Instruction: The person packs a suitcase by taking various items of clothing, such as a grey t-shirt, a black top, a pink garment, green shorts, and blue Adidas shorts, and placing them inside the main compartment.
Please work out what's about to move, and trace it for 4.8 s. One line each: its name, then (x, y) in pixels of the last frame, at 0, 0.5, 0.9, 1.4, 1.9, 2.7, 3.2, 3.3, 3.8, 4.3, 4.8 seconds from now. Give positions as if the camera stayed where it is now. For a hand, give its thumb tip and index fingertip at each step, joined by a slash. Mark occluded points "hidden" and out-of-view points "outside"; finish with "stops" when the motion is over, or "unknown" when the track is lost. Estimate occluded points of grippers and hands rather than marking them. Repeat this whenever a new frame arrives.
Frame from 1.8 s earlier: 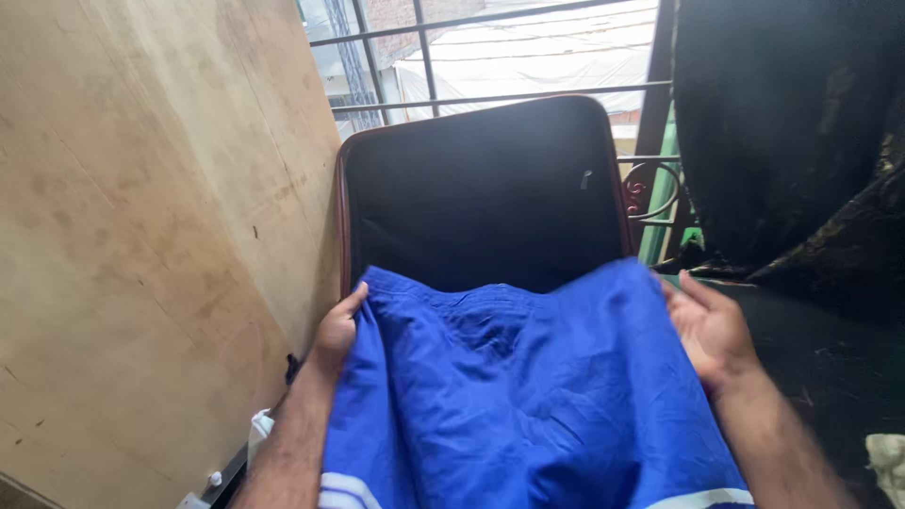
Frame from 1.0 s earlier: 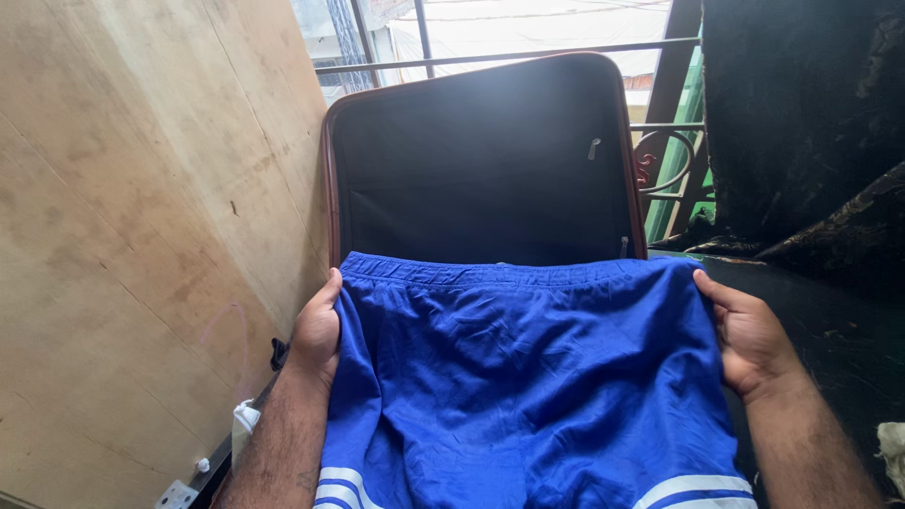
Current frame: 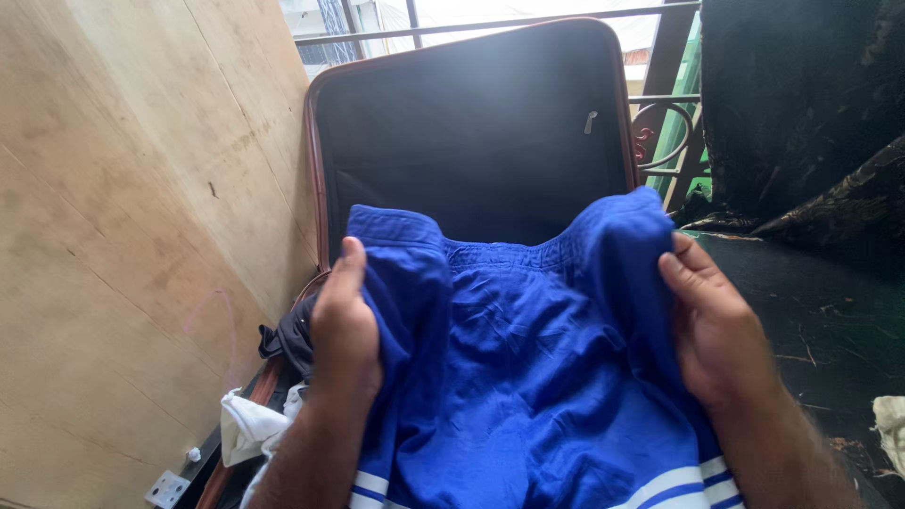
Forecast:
blue Adidas shorts: (520, 368) (522, 400) (534, 406) (546, 409) (582, 395) (521, 315) (523, 342) (523, 348) (537, 370) (535, 378) (513, 329)
left hand: (345, 249)/(373, 246) (515, 323)/(509, 282) (511, 327)/(542, 288) (545, 362)/(553, 299) (521, 367)/(544, 295) (374, 179)/(430, 175) (374, 237)/(462, 245) (426, 245)/(462, 247) (558, 323)/(522, 268) (499, 297)/(530, 290) (385, 250)/(468, 250)
right hand: (676, 252)/(649, 240) (557, 383)/(524, 287) (535, 369)/(543, 260) (588, 317)/(590, 238) (675, 304)/(644, 248) (639, 192)/(578, 218) (650, 254)/(579, 274) (626, 261)/(586, 272) (627, 299)/(547, 278) (626, 264)/(563, 264) (662, 324)/(603, 268)

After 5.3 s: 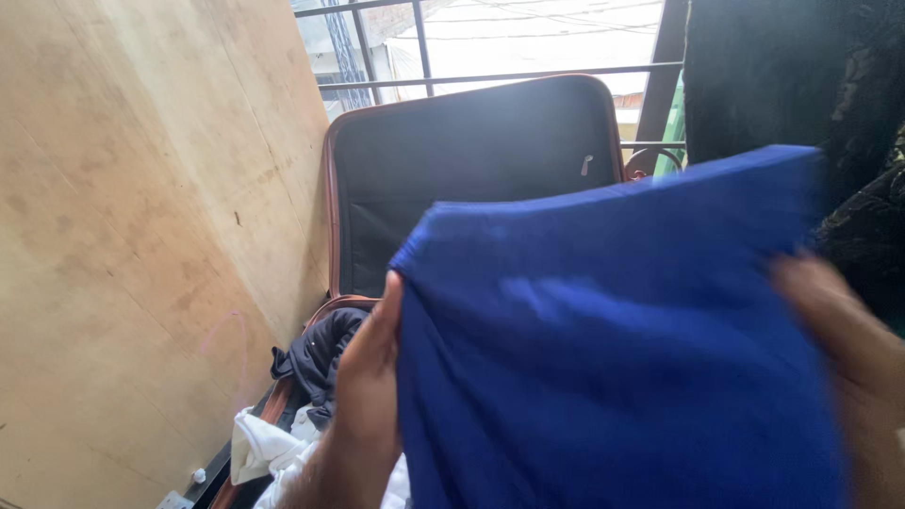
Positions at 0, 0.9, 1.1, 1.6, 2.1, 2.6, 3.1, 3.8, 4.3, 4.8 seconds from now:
blue Adidas shorts: (608, 353) (516, 394) (526, 395) (533, 405) (603, 383) outside (782, 415) stops
green shorts: (653, 450) (653, 450) (653, 450) (653, 450) (653, 450) (653, 450) (653, 450) (653, 450) (653, 450) (526, 379)
left hand: (383, 292)/(450, 276) (380, 278)/(454, 285) (413, 284)/(461, 298) (453, 310)/(471, 301) (509, 242)/(551, 211) unknown
right hand: (730, 255)/(688, 230) (636, 289)/(576, 317) (628, 291)/(582, 324) (615, 300)/(591, 297) (814, 263)/(793, 205) unknown

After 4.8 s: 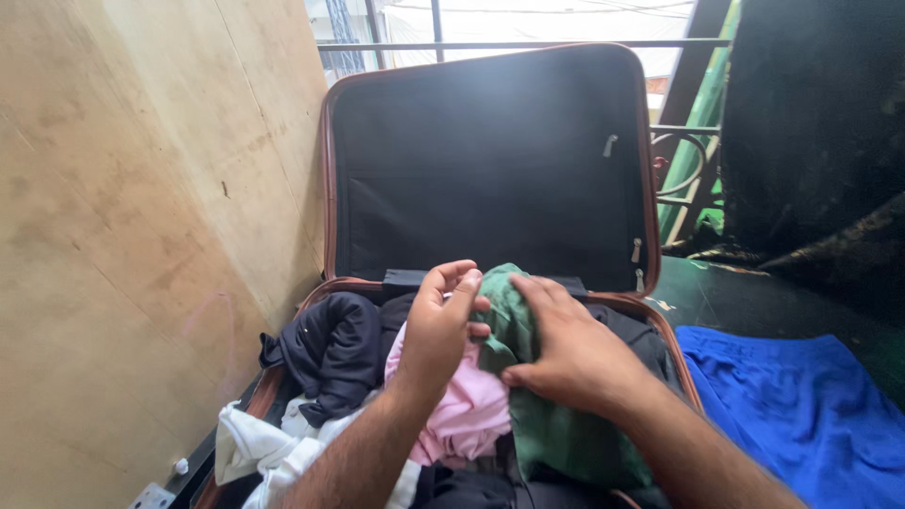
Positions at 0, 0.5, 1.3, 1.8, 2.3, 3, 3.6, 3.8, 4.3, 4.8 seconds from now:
green shorts: (552, 389) (571, 370) (555, 336) (566, 337) (569, 313) (535, 343) (548, 353) (550, 354) (551, 365) (572, 354)
left hand: (476, 280)/(478, 272) (462, 274)/(475, 277) (556, 344)/(535, 309) (553, 369)/(524, 265) (502, 300)/(498, 269) (447, 289)/(499, 299) (489, 310)/(528, 317) (495, 310)/(537, 324) (526, 322)/(505, 274) (576, 393)/(554, 296)
right hand: (512, 380)/(515, 272) (559, 335)/(553, 278) (599, 291)/(566, 280) (576, 332)/(564, 308) (669, 297)/(632, 283) (642, 322)/(664, 319) (572, 328)/(546, 331) (599, 303)/(560, 341) (641, 283)/(592, 311) (677, 275)/(593, 265)

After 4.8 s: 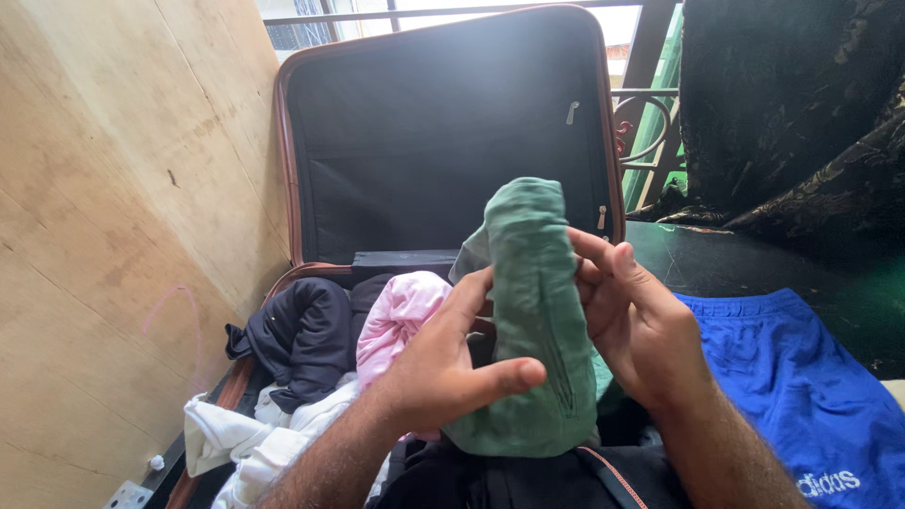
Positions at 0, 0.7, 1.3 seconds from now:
left hand: (535, 362)/(513, 269) (480, 290)/(483, 256) (493, 298)/(471, 255)
right hand: (628, 239)/(549, 236) (546, 289)/(515, 279) (548, 293)/(530, 274)

